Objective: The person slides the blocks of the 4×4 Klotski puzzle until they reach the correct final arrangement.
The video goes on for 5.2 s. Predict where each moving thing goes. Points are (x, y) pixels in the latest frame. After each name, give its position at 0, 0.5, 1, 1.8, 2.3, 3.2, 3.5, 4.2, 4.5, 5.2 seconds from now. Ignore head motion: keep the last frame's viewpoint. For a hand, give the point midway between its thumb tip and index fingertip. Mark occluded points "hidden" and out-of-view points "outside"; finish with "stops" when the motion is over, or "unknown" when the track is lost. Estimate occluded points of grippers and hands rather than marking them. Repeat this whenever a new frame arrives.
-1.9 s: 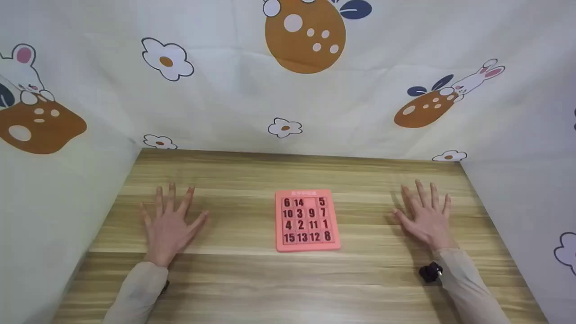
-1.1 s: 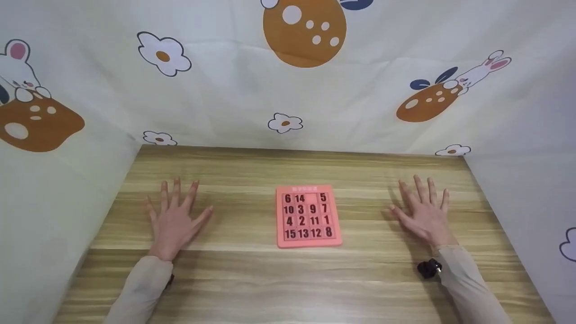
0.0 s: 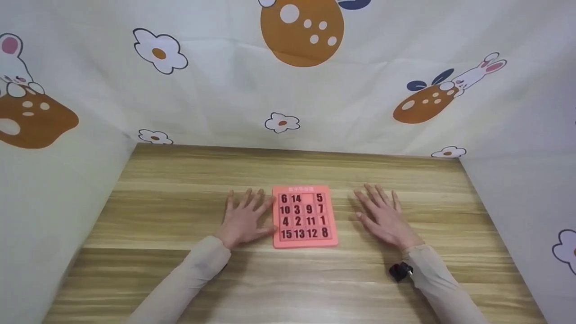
pink number 7 tile: (321, 209) (321, 209) (321, 209) (321, 209) (321, 209) (320, 197) stops
pink number 1 tile: (323, 221) (323, 221) (323, 221) (323, 221) (323, 221) (320, 204) (308, 197) stops
pink number 11 tile: (311, 221) (311, 221) (311, 221) (311, 221) (311, 221) (311, 221) (311, 221) (323, 221) stops
right hand: (353, 204) (332, 210) (322, 208) (315, 209) (323, 217) (324, 222) (316, 224) (316, 222) (312, 216) (308, 223)

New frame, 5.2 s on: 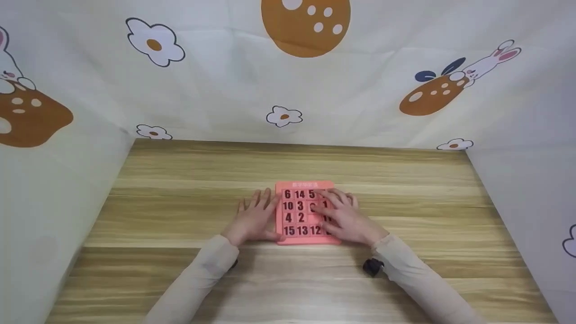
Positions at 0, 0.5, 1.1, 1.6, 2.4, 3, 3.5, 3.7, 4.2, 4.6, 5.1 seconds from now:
pink number 1 tile: (326, 204) (326, 204) (326, 204) (326, 204) (326, 204) (326, 204) (326, 204) (319, 203) (311, 202) (300, 204) (300, 205)
pink number 11 tile: (327, 217) (327, 217) (326, 216) (326, 210) (325, 204) stops
pink number 9 tile: (312, 207) (314, 217) (314, 217) (314, 217) (323, 216) (325, 217) (327, 217) (327, 217) (327, 217) hidden hidden
pink number 2 tile: (301, 217) (301, 217) (301, 217) (301, 217) (301, 217) (305, 216) (314, 217) (314, 217) (314, 217) (314, 217) (313, 205)
right hand: (312, 219) (325, 214) (323, 223) (325, 223) (318, 223) (305, 228) (310, 219) (303, 215) (308, 218) (305, 218) (313, 219)

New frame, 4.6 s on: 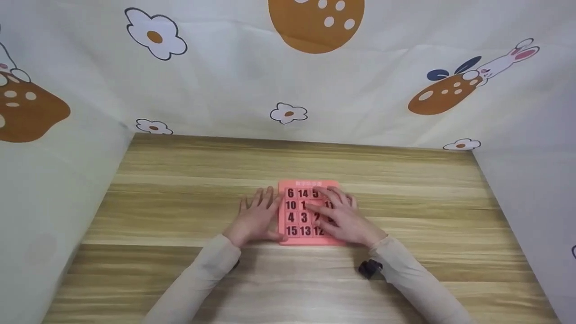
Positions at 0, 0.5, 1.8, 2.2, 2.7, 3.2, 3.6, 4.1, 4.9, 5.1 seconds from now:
pink number 1 tile: (304, 205) (304, 205) (304, 205) (304, 205) (304, 205) (304, 205) (304, 205) (304, 201) (304, 194) (303, 193)
pink number 2 tile: (318, 217) (316, 205) hidden (316, 205) stops
pink number 4 tile: (291, 217) (291, 217) (292, 217) (304, 217) stops
pink number 10 tile: (291, 205) (291, 205) (291, 205) (291, 205) (291, 218) stops
pink number 14 tile: (302, 193) (302, 193) (302, 193) (302, 193) (302, 193) (302, 193) (302, 193) (291, 193) stops
right hand: (308, 218) (317, 219) (293, 227) (298, 219) (293, 226) (292, 204) (294, 215) (293, 204) (307, 205) (313, 204)

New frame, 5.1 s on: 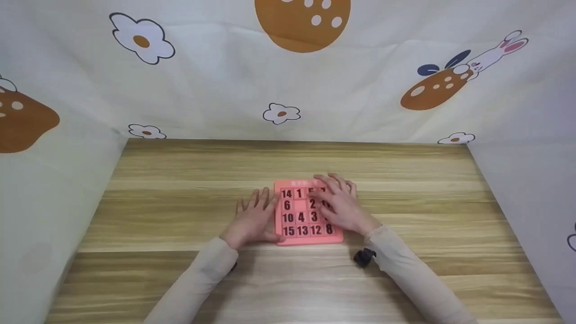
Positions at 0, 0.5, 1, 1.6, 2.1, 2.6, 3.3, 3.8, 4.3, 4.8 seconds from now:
pink number 2 tile: (312, 204) (307, 205) (301, 205) stops
pink number 3 tile: (314, 217) (314, 217) (314, 217) (312, 204) stops
pink number 10 tile: (288, 218) (288, 218) (288, 218) (288, 218) (288, 218) (288, 218) (301, 217) stops
pink number 6 tile: (287, 205) (287, 205) (287, 205) (287, 205) (287, 205) (287, 205) (287, 205) (288, 217) stops
pink number 14 tile: (286, 193) (286, 193) (286, 193) (286, 193) (286, 193) (286, 193) (286, 193) (286, 193) (287, 205) (287, 205)
right hand: (310, 203) (305, 207) (309, 213) (314, 218) (305, 228) (293, 226) (290, 216) (288, 211) (293, 208) (295, 204)

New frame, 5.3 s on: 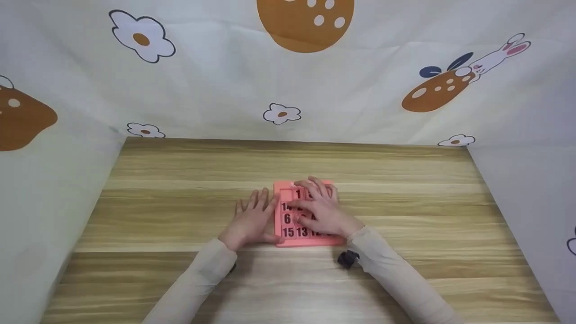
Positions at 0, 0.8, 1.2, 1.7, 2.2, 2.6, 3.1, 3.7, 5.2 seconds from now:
pink number 5 tile: (311, 193) (311, 193) (311, 193) (311, 193) (311, 193) (311, 193) hidden hidden (299, 194)
pink number 1 tile: (298, 194) (298, 194) (298, 194) (298, 194) (298, 194) (298, 194) (298, 194) (286, 199) (287, 207)
pink number 2 tile: (299, 206) (298, 206) (296, 192) (290, 192) stops
pink number 14 tile: (286, 206) (286, 206) (286, 206) (286, 206) (286, 206) (286, 206) (290, 206) (299, 207) (299, 207)
right hand: (288, 212) (292, 212) (296, 205) (288, 215) (296, 210) (307, 205) (292, 214) (284, 210) (302, 206)

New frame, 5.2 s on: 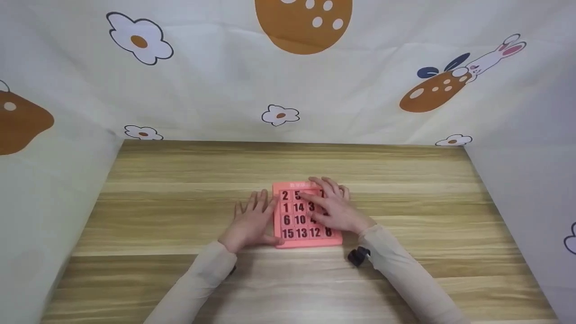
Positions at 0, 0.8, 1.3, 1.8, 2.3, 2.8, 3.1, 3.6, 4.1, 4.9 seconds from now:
pink number 5 tile: (298, 195) (298, 195) (298, 195) (298, 195) (298, 195) (298, 195) (298, 195) (298, 195) (298, 195) (298, 208)
pink number 3 tile: (311, 207) (310, 195) (310, 194) (310, 194) (310, 194) (310, 194) (310, 194) (310, 194) (310, 194) hidden
pink number 4 tile: (313, 219) (313, 219) (313, 219) (313, 219) (314, 219) (311, 206) (311, 207) (311, 207) (311, 207) hidden
pink number 10 tile: (300, 220) (300, 220) (300, 220) (300, 220) (300, 220) (300, 220) (307, 219) (313, 219) hidden hidden
pink number 14 tile: (299, 207) (299, 207) (300, 207) (305, 207) (299, 207) (299, 207) (299, 207) (298, 208) (299, 220) (299, 220)
right hand: (301, 207) (311, 202) (303, 216) (306, 215) (313, 223) (309, 217) (308, 226) (300, 220) (298, 209) (286, 207)

